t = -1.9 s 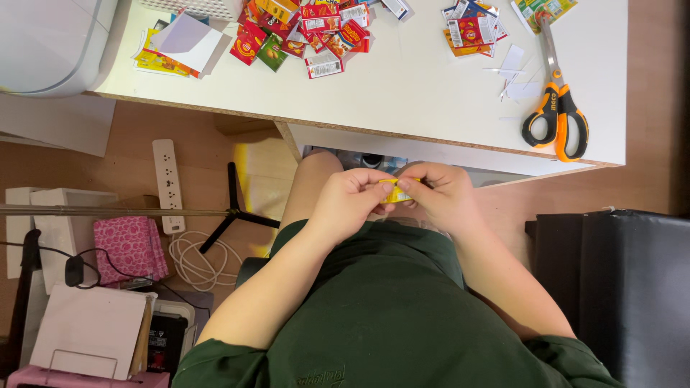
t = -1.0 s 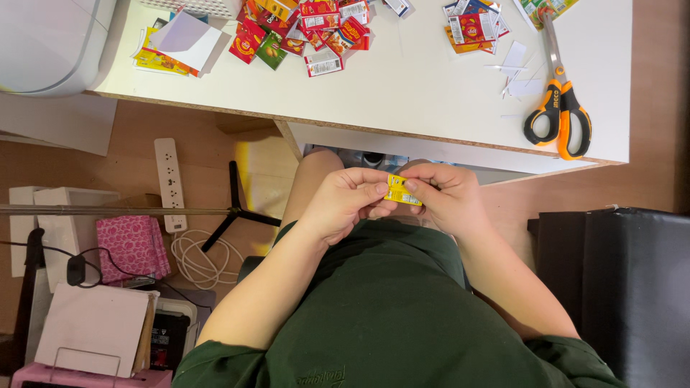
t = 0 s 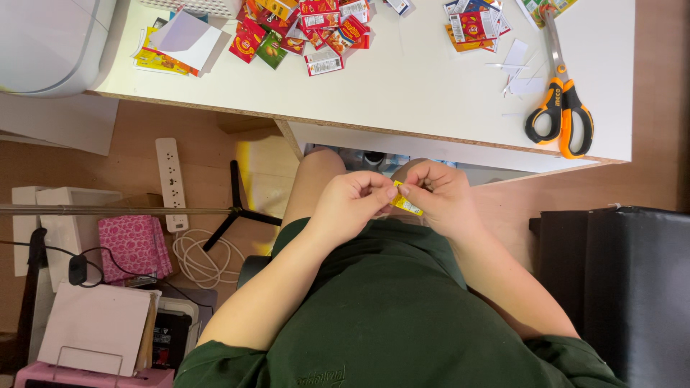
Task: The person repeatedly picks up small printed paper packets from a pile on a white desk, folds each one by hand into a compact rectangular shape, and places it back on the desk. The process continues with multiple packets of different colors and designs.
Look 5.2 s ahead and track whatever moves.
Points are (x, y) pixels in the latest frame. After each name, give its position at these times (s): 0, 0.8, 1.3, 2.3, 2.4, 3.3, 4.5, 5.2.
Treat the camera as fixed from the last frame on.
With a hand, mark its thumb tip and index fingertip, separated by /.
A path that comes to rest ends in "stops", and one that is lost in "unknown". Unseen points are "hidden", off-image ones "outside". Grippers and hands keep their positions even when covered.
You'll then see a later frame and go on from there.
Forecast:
yellow Moby paper packet: (404, 199) (389, 198) (390, 178) (403, 197) (403, 187) (401, 172) (338, 31) (336, 31)
red and white paper packet: (473, 27) (473, 27) (473, 27) (473, 27) (473, 27) (473, 27) (479, 22) (422, 123)
left hand: (395, 191)/(395, 187) (380, 176)/(380, 186) (373, 165)/(376, 174) (395, 196)/(399, 190) (393, 194)/(392, 174) (390, 175)/(388, 173) (333, 56)/(330, 39) (388, 100)/(402, 110)
right hand: (400, 190)/(403, 186) (403, 192)/(404, 196) (404, 169)/(399, 175) (418, 194)/(417, 189) (415, 195)/(417, 194) (408, 157)/(405, 148) (456, 49)/(498, 11) (439, 114)/(446, 99)

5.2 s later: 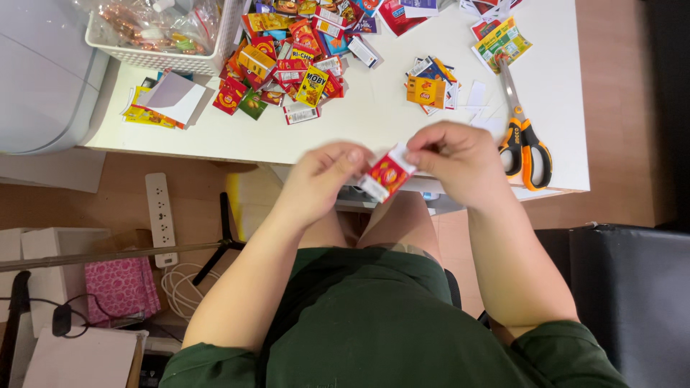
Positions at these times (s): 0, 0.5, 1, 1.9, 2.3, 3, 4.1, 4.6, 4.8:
red and white paper packet: (388, 174) (369, 216) (373, 225) stops
left hand: (357, 154)/(372, 160) (372, 209)/(377, 200) (369, 219)/(368, 204) (371, 215)/(372, 204) (374, 215)/(375, 206) (377, 219)/(376, 208) (372, 210)/(374, 201) (368, 211)/(375, 207) (369, 213)/(374, 210)
right hand: (408, 159)/(413, 146) (376, 224)/(375, 188) (383, 223)/(383, 202) (390, 215)/(390, 204) (389, 214)/(388, 207) (383, 214)/(385, 208) (382, 211)/(390, 195) (382, 209)/(381, 199) (384, 210)/(382, 204)

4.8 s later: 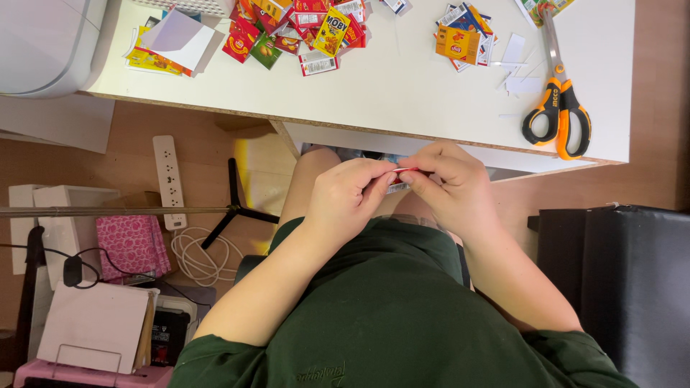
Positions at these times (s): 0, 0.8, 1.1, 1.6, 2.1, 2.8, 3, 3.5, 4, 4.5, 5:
red and white paper packet: (399, 176) (398, 186) (396, 186) (391, 195) (387, 171) (388, 169) (384, 176) (386, 177) (386, 183) stops
left hand: (390, 172)/(396, 169) (393, 172)/(395, 171) (391, 172)/(393, 173) (391, 177)/(391, 183) (361, 154)/(368, 184) (379, 181)/(372, 146) (377, 181)/(378, 156) (379, 174)/(380, 164) (376, 175)/(380, 170) stops
right hand: (405, 171)/(403, 164) (401, 177)/(403, 172) (399, 177)/(404, 176) (398, 184)/(403, 185) (409, 166)/(415, 166) (398, 176)/(404, 153) (400, 172)/(400, 167) (400, 178)/(394, 172) (398, 176)/(399, 166) (396, 178)/(400, 169) (394, 189)/(398, 172)

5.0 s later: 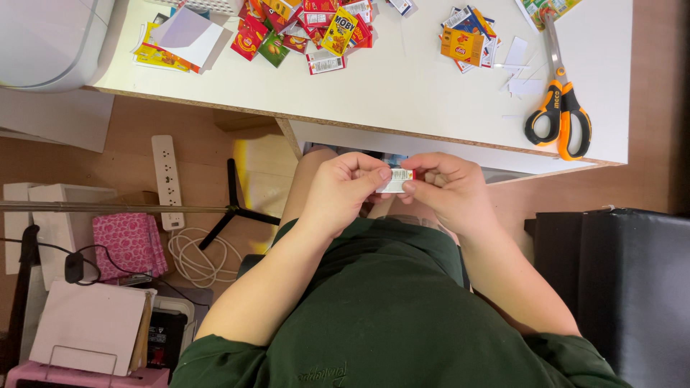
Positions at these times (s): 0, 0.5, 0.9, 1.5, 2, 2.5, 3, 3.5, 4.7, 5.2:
red and white paper packet: (396, 181) (398, 186) (400, 189) (398, 191) (398, 192) (397, 189) (399, 190) (399, 189) (391, 196) (380, 186)
left hand: (387, 172)/(387, 168) (387, 176)/(386, 170) (390, 174)/(390, 167) (392, 183)/(391, 178) (393, 183)/(391, 180) (395, 184)/(392, 178) (389, 184)/(391, 177) (390, 183)/(393, 175) (383, 184)/(385, 189) (390, 179)/(385, 181)
right hand: (398, 186)/(403, 169) (407, 183)/(405, 172) (406, 185)/(404, 173) (408, 191)/(410, 170) (407, 194)/(408, 172) (403, 192)/(404, 173) (410, 178)/(412, 167) (408, 178)/(411, 169) (394, 178)/(393, 196) (395, 174)/(393, 189)

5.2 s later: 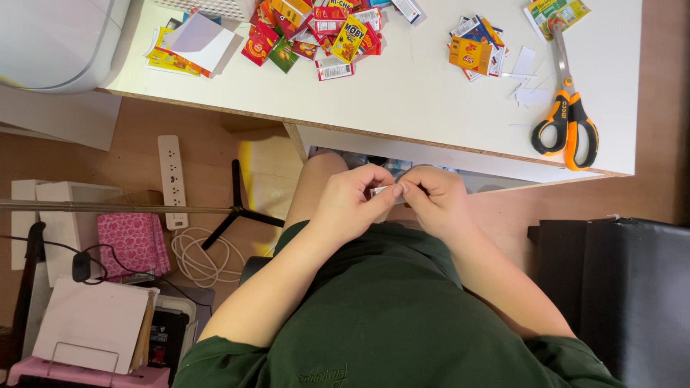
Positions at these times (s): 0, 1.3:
red and white paper packet: (386, 193) (402, 188)
right hand: (401, 180)/(398, 195) (411, 165)/(410, 182)

